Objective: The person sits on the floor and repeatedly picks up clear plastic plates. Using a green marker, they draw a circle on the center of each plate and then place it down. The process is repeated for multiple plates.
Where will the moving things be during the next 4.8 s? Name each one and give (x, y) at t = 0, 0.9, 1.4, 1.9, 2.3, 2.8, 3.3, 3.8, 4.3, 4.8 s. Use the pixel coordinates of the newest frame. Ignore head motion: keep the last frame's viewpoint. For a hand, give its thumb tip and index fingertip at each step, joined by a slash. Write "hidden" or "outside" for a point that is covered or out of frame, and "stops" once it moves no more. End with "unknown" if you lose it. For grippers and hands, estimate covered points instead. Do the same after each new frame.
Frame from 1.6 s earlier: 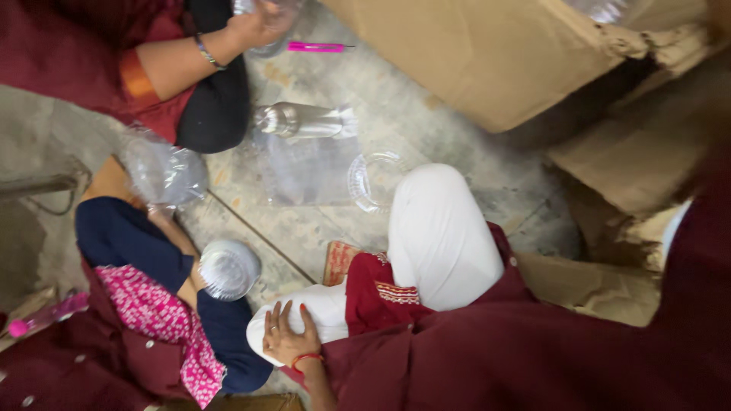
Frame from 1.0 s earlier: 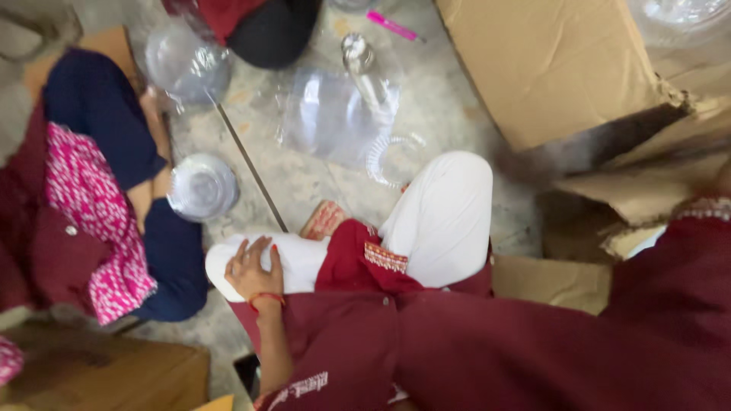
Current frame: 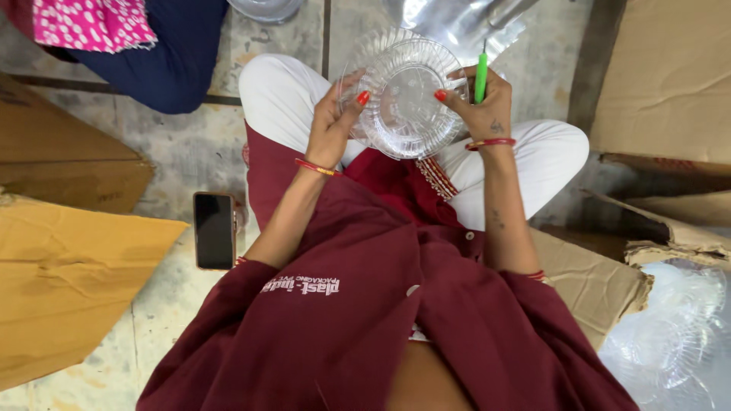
green utility knife: (481, 78) (487, 117) (474, 113) (503, 115) (500, 116) (463, 106) (461, 109) (467, 111) (466, 108) (460, 105)
stack of clear plastic plates: (404, 95) (414, 106) (403, 117) (401, 117) (398, 119) (399, 114) (408, 101) outside outside outside
left hand: (362, 100)/(365, 73) (334, 100)/(343, 82) (350, 111)/(358, 100) (352, 118)/(350, 99) (353, 120)/(347, 103) (357, 118)/(351, 100) (391, 100)/(370, 71) outside outside (213, 71)/(141, 47)
right hand: (443, 94)/(453, 79) (463, 102)/(466, 85) (448, 106)/(450, 93) (484, 91)/(487, 88) (482, 90)/(486, 84) (442, 104)/(449, 81) (440, 103)/(454, 78) (445, 105)/(444, 96) stops

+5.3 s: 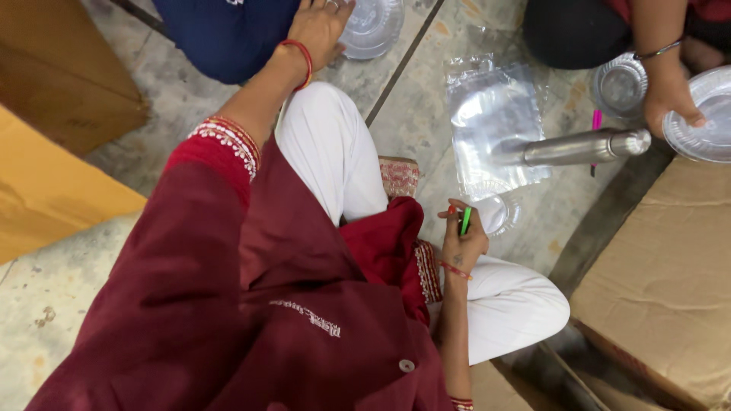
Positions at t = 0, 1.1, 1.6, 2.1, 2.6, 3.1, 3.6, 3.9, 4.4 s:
green utility knife: (465, 220) (453, 210) (456, 209) (474, 221) (462, 217) (482, 210) (500, 205) (510, 202) (521, 197)
clear plastic plate: hidden hidden hidden (444, 108) (422, 163) hidden hidden hidden hidden
clear plastic plate: (496, 215) (496, 215) (496, 215) (496, 215) (496, 215) (496, 215) (496, 215) (497, 192) (469, 172)
left hand: (348, 44)/outside (350, 60)/(351, 44) (365, 9)/(356, 9) (391, 77)/(404, 71) (382, 122)/(389, 110) (360, 108)/(366, 96) (363, 118)/(372, 109) (365, 129)/(374, 119) (398, 153)/(409, 139)
right hand: (453, 211)/(454, 201) (445, 201)/(445, 193) (448, 201)/(449, 192) (469, 201)/(469, 189) (451, 200)/(453, 194) unknown

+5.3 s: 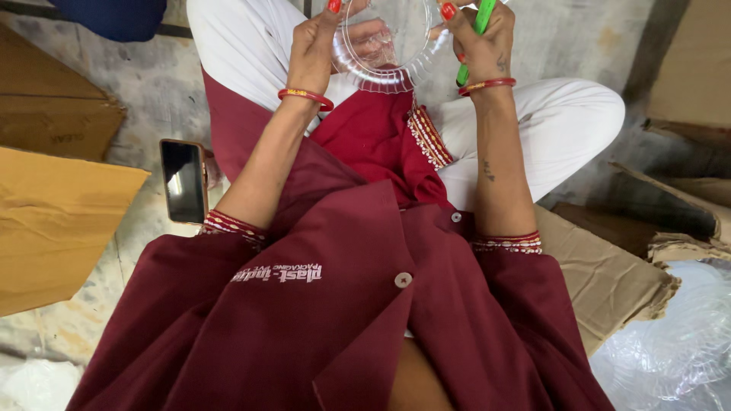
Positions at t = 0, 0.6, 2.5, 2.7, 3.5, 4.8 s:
green utility knife: (480, 25) outside hidden hidden outside (575, 69)
clear plastic plate: (386, 40) outside hidden hidden hidden hidden
left hand: (330, 3)/(363, 3) (315, 18)/(326, 8) outside outside (298, 2)/(300, 0) (384, 9)/outside
right hand: (448, 7)/(449, 9) outside unknown

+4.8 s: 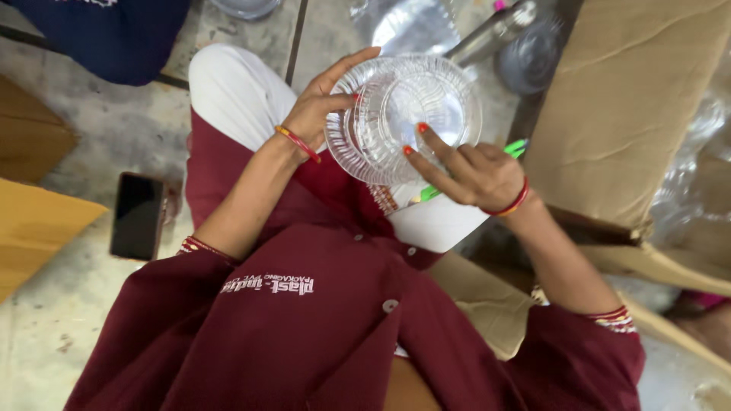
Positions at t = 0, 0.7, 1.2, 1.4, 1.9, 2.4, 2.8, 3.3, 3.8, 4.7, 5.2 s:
green utility knife: (485, 166) (475, 151) (419, 148) (420, 144) (465, 157) (423, 159) (456, 165) (471, 161) (481, 164) (439, 151) (482, 170)
stack of clear plastic plates: (402, 119) (383, 113) (366, 127) (361, 127) (379, 135) (355, 153) (355, 160) (369, 143) (372, 148) (356, 146) (356, 148)
left hand: (363, 104)/(378, 50) (317, 83)/(330, 55) (319, 99)/(336, 96) (314, 100)/(323, 95) (313, 104)/(332, 97) (315, 112)/(325, 105) (333, 153)/(335, 127) (320, 130)/(321, 114) (315, 128)/(321, 113) (322, 130)/(322, 103) (316, 129)/(316, 104)
right hand: (441, 151)/(408, 145) (461, 128)/(467, 124) (409, 130)/(407, 115) (411, 126)/(409, 109) (453, 133)/(462, 121) (420, 139)/(416, 144) (464, 141)/(450, 153) (476, 141)/(460, 149) (483, 147)/(477, 143) (434, 132)/(419, 139) (488, 144)/(481, 138)

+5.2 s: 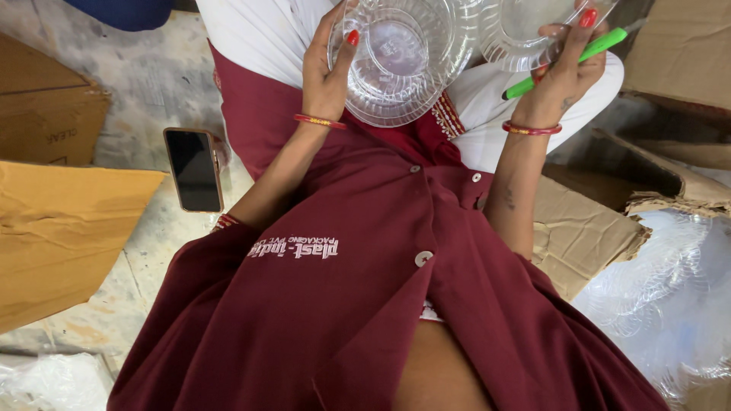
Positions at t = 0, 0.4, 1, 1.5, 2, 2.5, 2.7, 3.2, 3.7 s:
green utility knife: (574, 58) (523, 52) (478, 52) (472, 63) (443, 86) (479, 81) (479, 79) (493, 71) (489, 87)
stack of clear plastic plates: (405, 55) (402, 59) (395, 63) (383, 56) (373, 59) (409, 58) (410, 61) (403, 75) (392, 75)
left hand: (355, 37)/(350, 1) (353, 42)/(349, 4) (366, 51)/(353, 11) (340, 34)/(328, 4) (316, 22)/outside outside outside (383, 60)/(364, 38) (345, 38)/(346, 47)
right hand: (589, 18)/(577, 10) (507, 26)/(503, 13) (459, 37)/(455, 19) (469, 42)/(454, 31) (424, 71)/(422, 89) (460, 62)/(448, 42) (457, 60)/(446, 50) (465, 47)/(468, 66) (469, 66)/(467, 58)

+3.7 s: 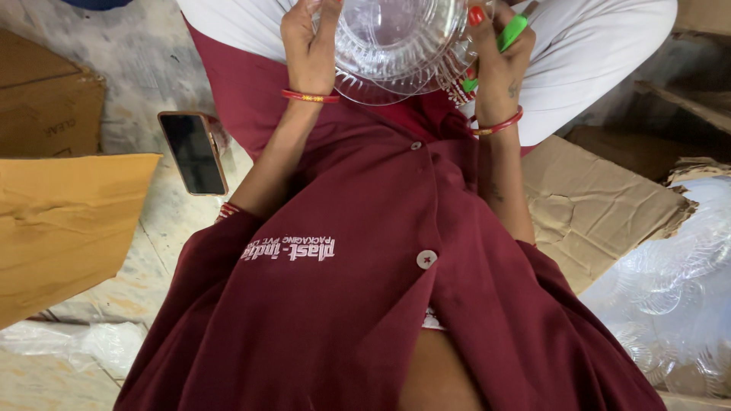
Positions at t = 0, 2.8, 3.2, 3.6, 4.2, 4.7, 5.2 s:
green utility knife: (505, 40) hidden (465, 2) outside (465, 42) (464, 39) (450, 45)
stack of clear plastic plates: (391, 34) (380, 67) (378, 49) (368, 32) (364, 30) (365, 27) (375, 25)
left hand: outside/(338, 5) (366, 48)/(362, 9) (356, 27)/outside (341, 13)/outside (327, 3)/outside outside outside
right hand: (481, 16)/(479, 6) (486, 9)/(482, 24) (456, 5)/(443, 17) outside (471, 28)/(445, 21) (451, 49)/(445, 40) (401, 117)/(427, 18)

